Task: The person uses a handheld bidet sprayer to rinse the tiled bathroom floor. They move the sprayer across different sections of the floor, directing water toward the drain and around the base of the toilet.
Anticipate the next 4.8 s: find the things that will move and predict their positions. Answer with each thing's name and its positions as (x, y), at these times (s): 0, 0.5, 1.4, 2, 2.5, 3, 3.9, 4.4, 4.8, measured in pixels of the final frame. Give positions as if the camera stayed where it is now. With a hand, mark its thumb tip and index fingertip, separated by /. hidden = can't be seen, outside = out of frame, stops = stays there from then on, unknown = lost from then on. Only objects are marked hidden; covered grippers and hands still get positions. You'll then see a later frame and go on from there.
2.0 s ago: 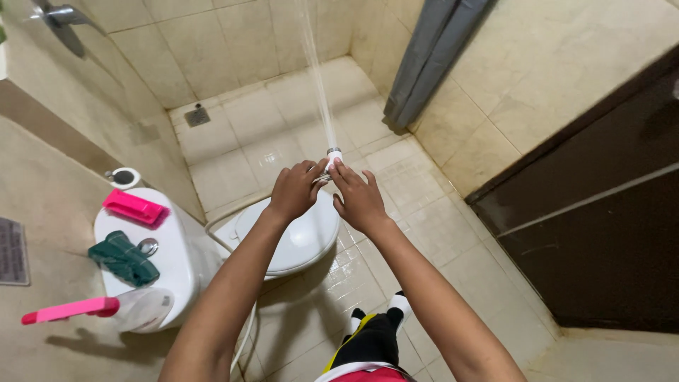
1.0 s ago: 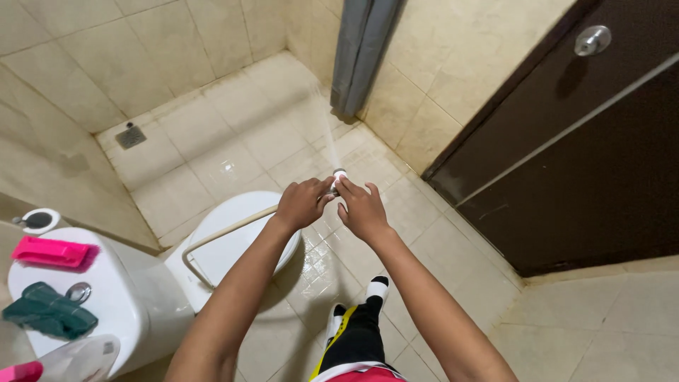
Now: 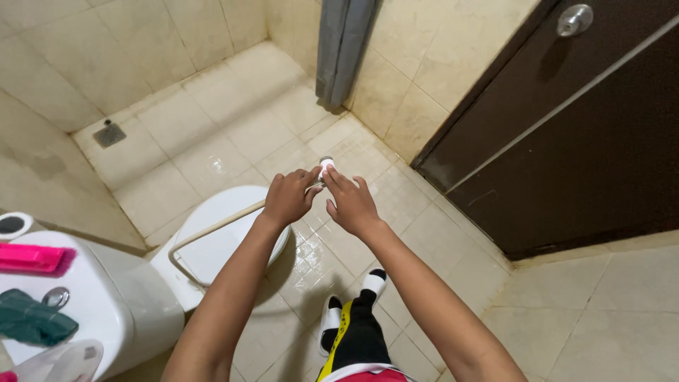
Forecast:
white handheld bidet sprayer with hose: (325, 170) (279, 172) (275, 179) (285, 167) (263, 162) (254, 159) (119, 109) (75, 134) (126, 164)
left hand: (319, 190)/(320, 169) (274, 201)/(273, 177) (271, 201)/(271, 178) (280, 192)/(280, 167) (265, 186)/(256, 158) (252, 178)/(245, 157) (136, 126)/(112, 108) (97, 148)/(64, 134) (142, 174)/(117, 168)
right hand: (328, 203)/(325, 172) (291, 209)/(280, 176) (290, 219)/(279, 185) (298, 212)/(289, 177) (284, 200)/(270, 168) (272, 190)/(257, 162) (164, 131)/(125, 109) (128, 153)/(82, 134) (170, 178)/(130, 161)

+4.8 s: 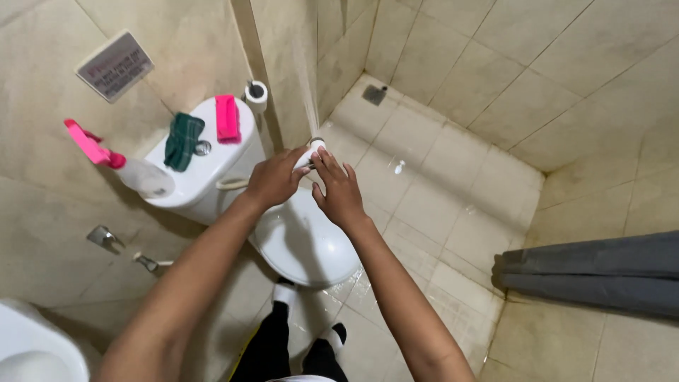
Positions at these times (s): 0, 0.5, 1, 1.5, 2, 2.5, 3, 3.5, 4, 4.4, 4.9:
white handheld bidet sprayer with hose: (311, 152) (333, 209) (331, 228) (316, 174) (300, 164) (350, 165) (386, 144) (336, 113) (307, 116) (330, 125) (366, 129)
left hand: (307, 168)/(306, 147) (328, 222)/(328, 205) (325, 243)/(324, 225) (312, 195)/(307, 173) (293, 187)/(291, 161) (339, 187)/(342, 162) (375, 170)/(379, 142) (325, 144)/(324, 112) (300, 145)/(297, 116) (321, 151)/(320, 123) (355, 155)/(358, 127)
right hand: (315, 188)/(314, 154) (336, 238)/(336, 210) (334, 258)/(334, 230) (321, 209)/(320, 178) (306, 201)/(303, 169) (350, 202)/(352, 171) (383, 185)/(388, 152) (341, 160)/(336, 124) (318, 159)/(307, 125) (335, 165)/(329, 131) (366, 168)/(365, 135)

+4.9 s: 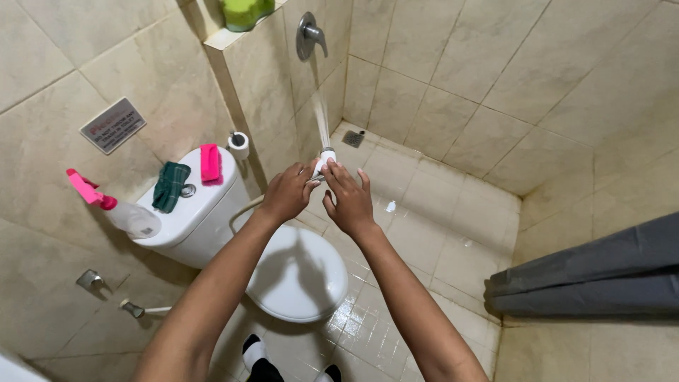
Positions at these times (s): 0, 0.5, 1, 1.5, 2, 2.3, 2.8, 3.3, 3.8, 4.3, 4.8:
white handheld bidet sprayer with hose: (325, 161) (355, 164) (353, 143) (318, 110) (344, 130) (352, 159) (332, 202) (299, 229) (304, 263) (318, 277) (331, 296)
left hand: (317, 184)/(317, 160) (344, 186)/(347, 164) (344, 162)/(344, 142) (318, 127)/(314, 109) (346, 142)/(338, 128) (357, 171)/(344, 159) (344, 216)/(326, 205) (314, 246)/(293, 235) (317, 276)/(297, 265) (329, 290)/(311, 280) (342, 308)/(324, 298)
right hand: (329, 194)/(324, 166) (357, 199)/(354, 170) (358, 179)/(352, 149) (335, 137)/(320, 112) (362, 152)/(348, 131) (372, 178)/(355, 157) (356, 218)/(335, 203) (328, 243)/(303, 231) (332, 273)/(308, 262) (345, 288)/(321, 277) (358, 307)/(335, 295)

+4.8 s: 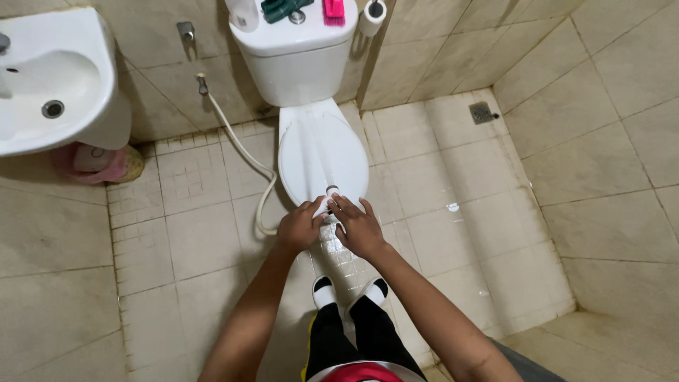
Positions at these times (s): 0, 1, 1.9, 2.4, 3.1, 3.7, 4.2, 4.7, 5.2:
white handheld bidet sprayer with hose: (328, 199) (336, 227) (359, 245) (366, 263) (311, 268) (288, 268) (308, 263) (349, 247) (397, 241)
left hand: (326, 215)/(321, 196) (333, 242)/(331, 224) (358, 257)/(353, 241) (368, 274)/(358, 260) (316, 281)/(305, 266) (293, 281)/(283, 268) (311, 275)/(302, 261) (348, 260)/(342, 242) (396, 253)/(392, 236)
right hand: (339, 228)/(331, 202) (346, 251)/(339, 227) (368, 270)/(364, 244) (376, 287)/(371, 263) (326, 291)/(316, 266) (303, 287)/(290, 263) (322, 282)/(310, 258) (359, 268)/(352, 243) (400, 265)/(401, 239)

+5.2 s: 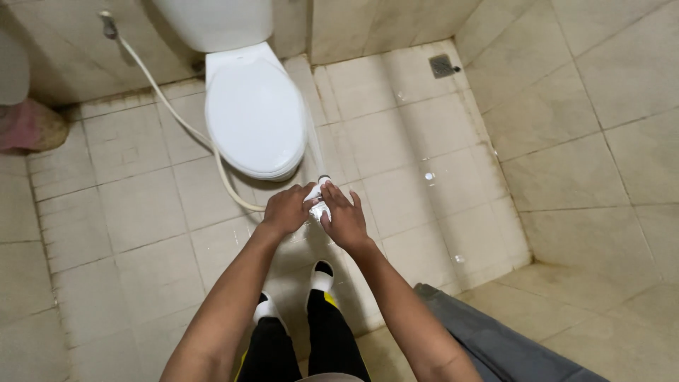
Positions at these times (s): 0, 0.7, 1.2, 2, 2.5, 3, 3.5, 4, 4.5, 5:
white handheld bidet sprayer with hose: (319, 188) (285, 155) (232, 138) (138, 170) (112, 104) (35, 15) (48, 9) (128, 9) (245, 63) (342, 151)
left hand: (317, 200)/(314, 184) (281, 172)/(278, 151) (231, 155)/(224, 133) (147, 190)/(131, 169) (127, 118)/(105, 100) (64, 31)/(28, 12) (53, 1)/outside (124, 39)/(105, 54) (228, 61)/(232, 63) (348, 146)/(322, 148)
right hand: (325, 215)/(324, 186) (296, 185)/(289, 153) (254, 166)/(234, 131) (183, 193)/(140, 166) (169, 116)/(115, 96) (118, 41)/(45, 0) outside (132, 12)/outside (250, 70)/(233, 57) (367, 149)/(334, 142)

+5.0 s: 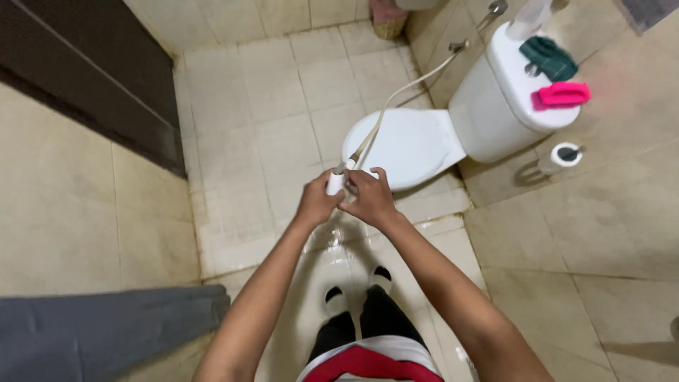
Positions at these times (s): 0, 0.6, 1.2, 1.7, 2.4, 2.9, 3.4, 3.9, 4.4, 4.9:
white handheld bidet sprayer with hose: (338, 181) (350, 261) (362, 286) (316, 269) (324, 233) (313, 227) (336, 234) (334, 230) stops
left hand: (343, 188)/(341, 166) (341, 278)/(350, 257) (355, 296)/(362, 283) (307, 278)/(313, 264) (315, 237)/(319, 229) (306, 229)/(307, 219) (328, 241)/(330, 229) (326, 239)/(327, 226) (318, 240)/(318, 226) (317, 241)/(318, 228)
right hand: (339, 204)/(345, 173) (350, 275)/(343, 246) (362, 305)/(361, 276) (309, 282)/(314, 262) (322, 243)/(326, 229) (310, 236)/(316, 223) (333, 241)/(341, 231) (333, 237)/(342, 228) stops

